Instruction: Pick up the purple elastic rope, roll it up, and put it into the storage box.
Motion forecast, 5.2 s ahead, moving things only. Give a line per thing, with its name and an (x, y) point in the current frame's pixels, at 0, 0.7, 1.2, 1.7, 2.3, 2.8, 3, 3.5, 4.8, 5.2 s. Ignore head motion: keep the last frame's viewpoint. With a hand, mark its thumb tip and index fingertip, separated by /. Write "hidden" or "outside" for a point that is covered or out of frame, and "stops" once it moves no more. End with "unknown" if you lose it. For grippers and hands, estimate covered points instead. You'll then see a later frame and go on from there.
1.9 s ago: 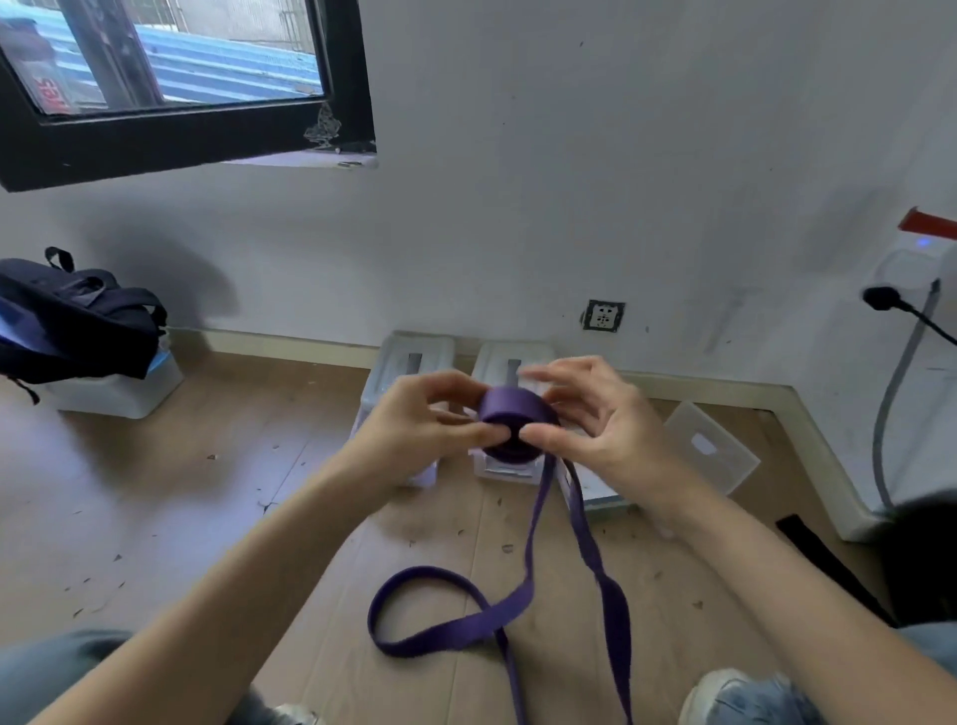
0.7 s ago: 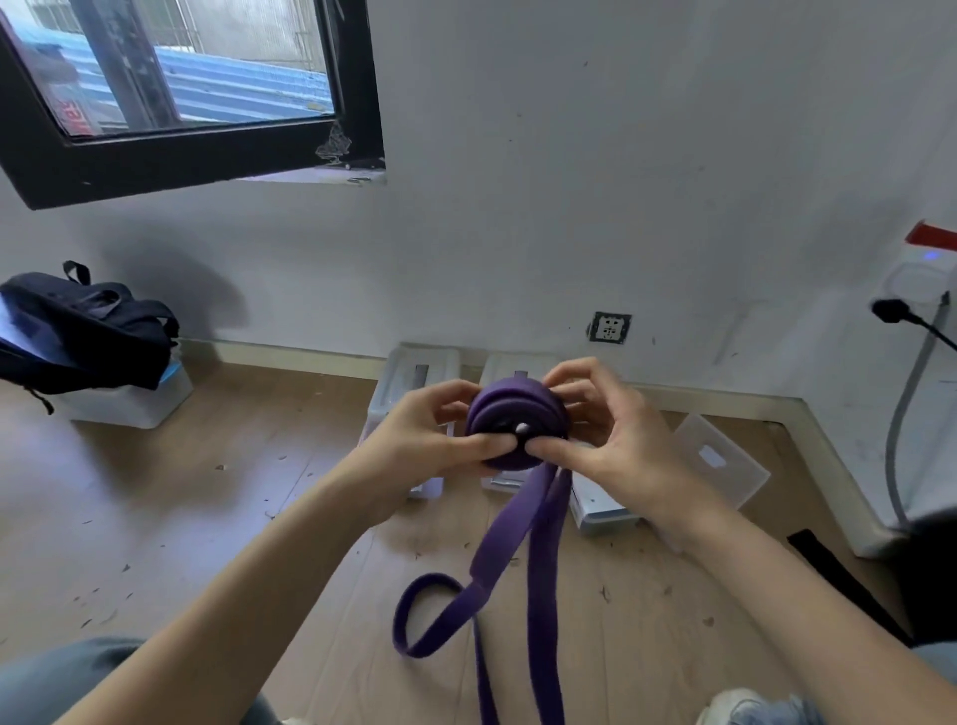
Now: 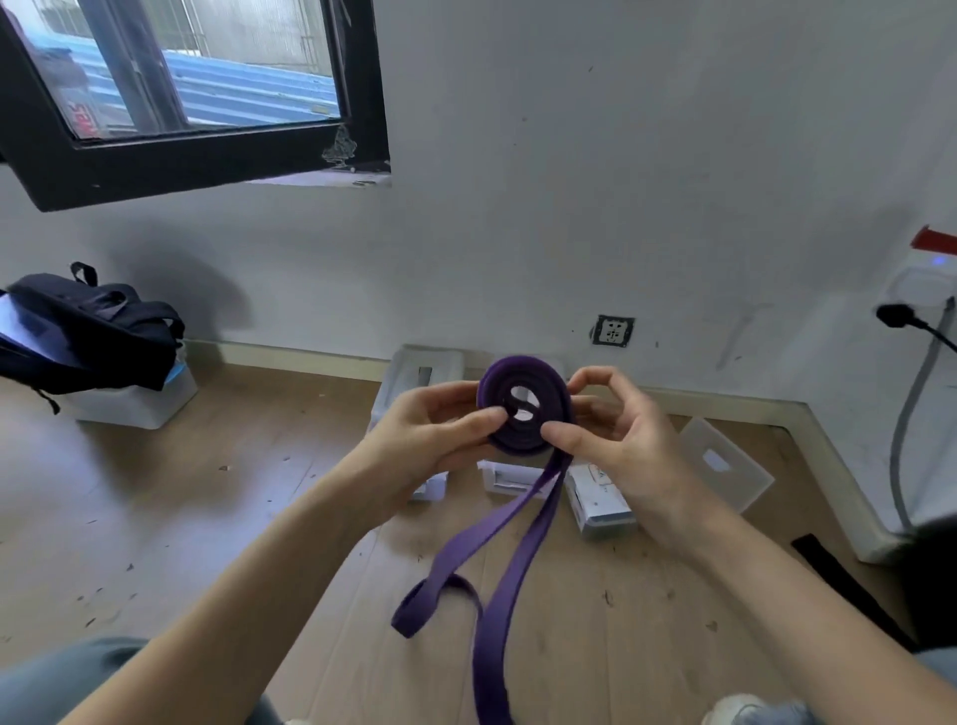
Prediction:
purple elastic band: (523, 407) (520, 482) (531, 434) (528, 391) (527, 397) (502, 383) (525, 403) (518, 401) (638, 510) (625, 458)
left hand: (505, 419)/(515, 394) (527, 489)/(528, 459) (519, 448)/(521, 399) (516, 412)/(512, 380) (510, 408)/(522, 381) (484, 381)/(494, 363) (513, 420)/(517, 386) (502, 388)/(515, 379) (601, 478)/(593, 461) (597, 425)/(591, 440)
right hand: (539, 429)/(559, 392) (521, 473)/(524, 433) (539, 439)/(537, 395) (557, 404)/(569, 366) (555, 416)/(560, 359) (550, 417)/(560, 383) (558, 416)/(567, 379) (548, 419)/(567, 385) (624, 461)/(608, 421) (681, 434)/(653, 415)

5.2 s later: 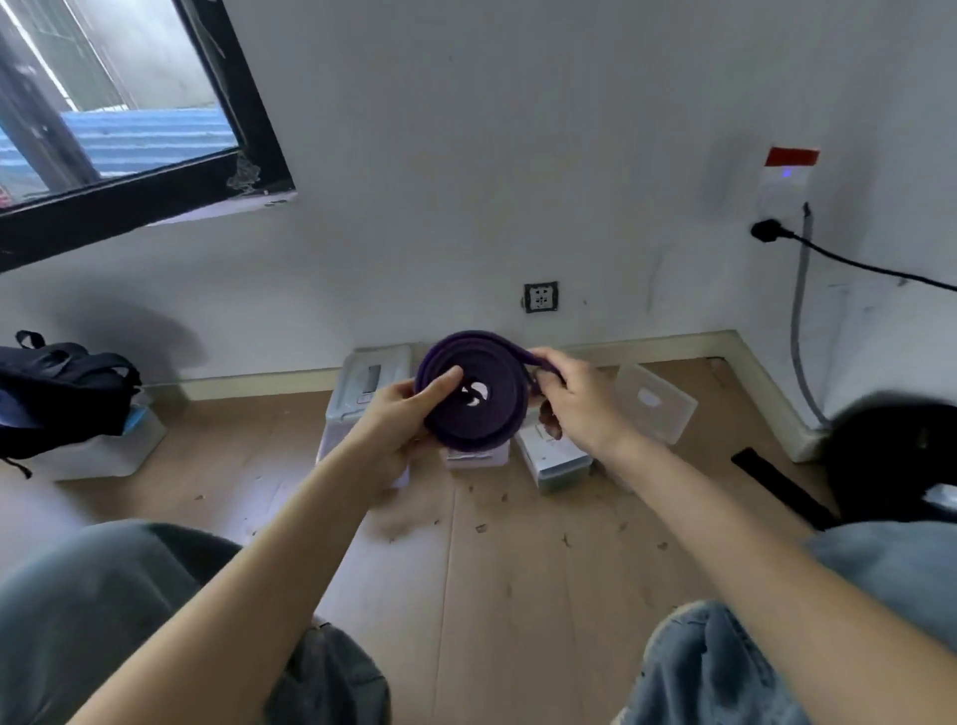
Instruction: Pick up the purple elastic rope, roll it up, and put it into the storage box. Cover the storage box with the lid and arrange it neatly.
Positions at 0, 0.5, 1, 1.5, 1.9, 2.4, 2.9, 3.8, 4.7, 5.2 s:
purple elastic band: (474, 392) (459, 422) (488, 413) (469, 424) (459, 452) (461, 462) (461, 462) hidden hidden hidden
large clear storage box: (476, 453) (476, 453) (463, 428) (472, 470) (470, 438) (476, 481) stops
white lid with gray handle: (454, 358) (454, 358) (454, 358) (454, 358) (454, 358) (454, 358) (442, 364) (454, 421) (453, 417) (465, 427)
left hand: (459, 371)/(463, 387) (459, 413)/(460, 429) (451, 445)/(460, 426) (455, 488)/(474, 471) (435, 467)/(423, 445) (423, 435)/(417, 426) (416, 384)/(420, 383) (432, 472)/(419, 453) (447, 456)/(444, 433) (459, 420)/(452, 400)
right hand: (534, 365)/(514, 354) (450, 469)/(485, 395) (487, 446)/(503, 415) (473, 453)/(476, 420) (465, 482)/(480, 427) (473, 391)/(475, 397) (482, 370)/(492, 356) (500, 456)/(508, 424) (479, 481)/(466, 447) (452, 394)/(473, 376)

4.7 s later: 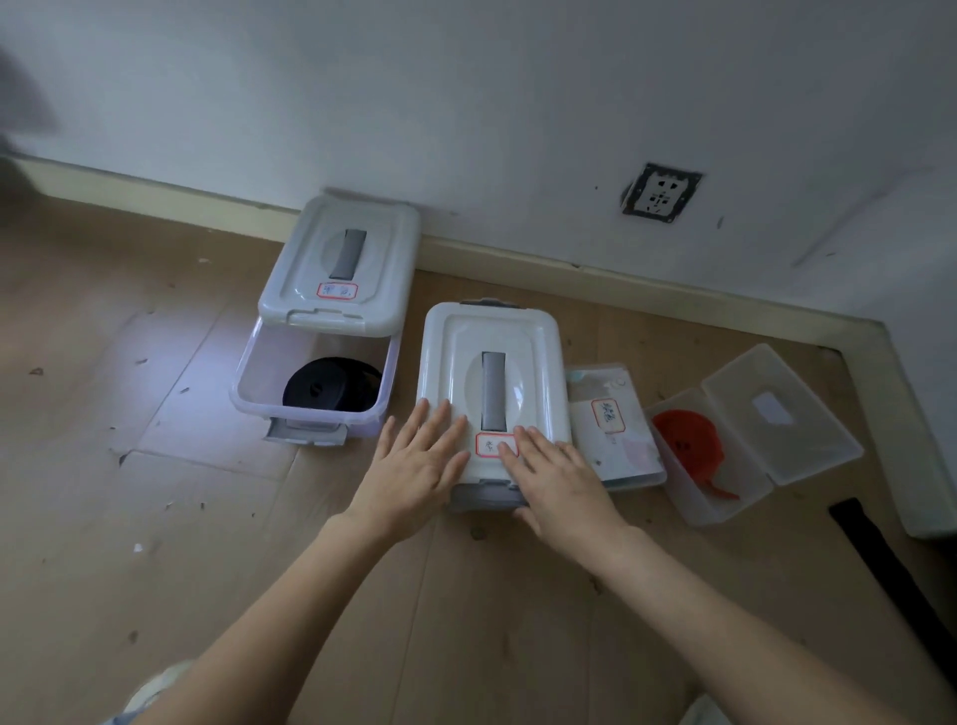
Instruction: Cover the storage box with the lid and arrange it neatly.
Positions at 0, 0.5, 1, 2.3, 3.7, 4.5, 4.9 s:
white lid with gray handle: (493, 393) (498, 389) (499, 363) (487, 357) stops
white lid with gray handle: (344, 263) (344, 263) (344, 263) (325, 331) (344, 373) (345, 386) (342, 389)
left hand: (462, 449)/(462, 401) (493, 387)/(482, 340) (499, 359)/(485, 318) (250, 377)/(241, 336) (337, 340)/(326, 298) (360, 362)/(351, 320) (357, 357)/(348, 316)
right hand: (506, 499)/(494, 434) (479, 322)/(511, 295) (503, 354)/(512, 314) (356, 394)/(363, 348) (344, 289)/(370, 283) (379, 312)/(391, 271) (380, 307)/(387, 280)

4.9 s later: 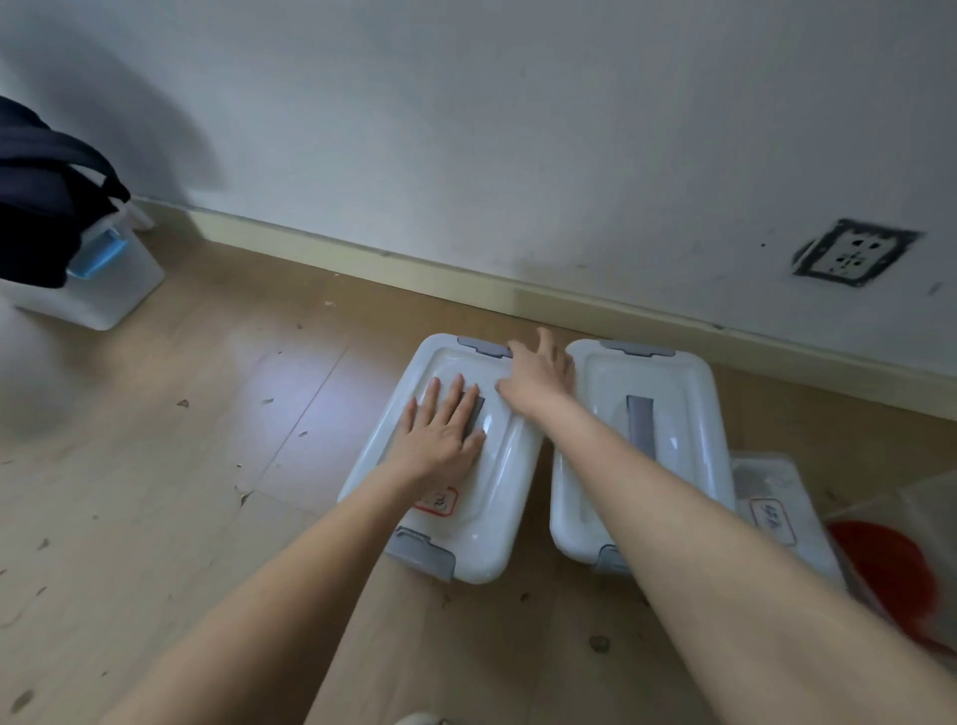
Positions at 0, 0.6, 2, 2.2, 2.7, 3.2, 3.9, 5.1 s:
large clear storage box: (426, 561) (382, 540) (627, 406) stops
white lid with gray handle: (453, 448) (411, 394) (656, 345) stops
small box with white labeled top: (778, 516) (778, 516) (778, 516) (764, 533) (749, 528) (714, 523) (710, 522) (849, 251)
left hand: (479, 424)/(471, 377) (315, 433)/(329, 411) (597, 527)/(558, 487) (689, 564)/(678, 531) (703, 521)/(711, 535) (667, 497)/(645, 491) (684, 524)/(636, 494) (799, 192)/(780, 225)
right hand: (506, 371)/(513, 340) (453, 497)/(487, 422) (772, 543)/(782, 522) (721, 588)/(799, 524) (710, 592)/(750, 516) (747, 614)/(736, 500) (705, 586)/(728, 504) outside/(945, 287)

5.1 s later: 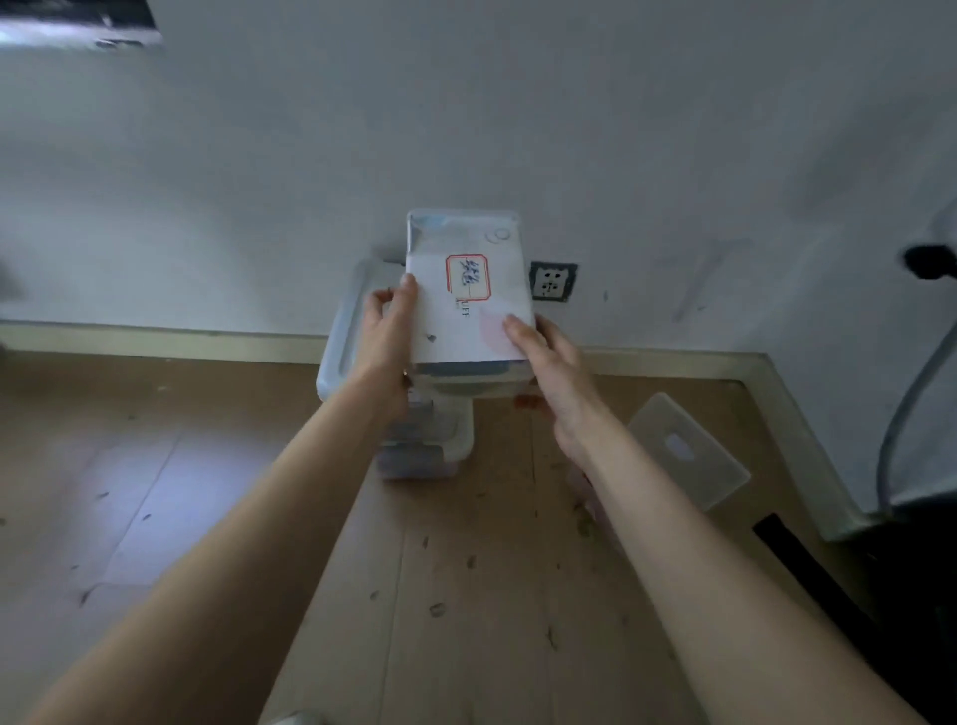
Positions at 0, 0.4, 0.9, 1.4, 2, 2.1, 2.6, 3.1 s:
small box with white labeled top: (468, 296) (424, 280) (404, 294) stops
small translucent hinged box: (668, 456) (668, 456) (668, 456) (628, 486) (577, 484) (576, 484) (581, 483) (570, 473)
left hand: (410, 273)/(414, 290) (384, 270)/(389, 281) (345, 346)/(350, 331) (591, 475)/(587, 465) (578, 480)/(579, 492) (576, 483)/(577, 492) (550, 453)/(547, 458) (563, 465)/(555, 442)
right hand: (506, 315)/(508, 310) (443, 282)/(453, 300) (490, 336)/(495, 343) (688, 439)/(705, 411) (592, 529)/(609, 463) (590, 531)/(609, 465) (584, 527)/(607, 466) (592, 492)/(614, 489)

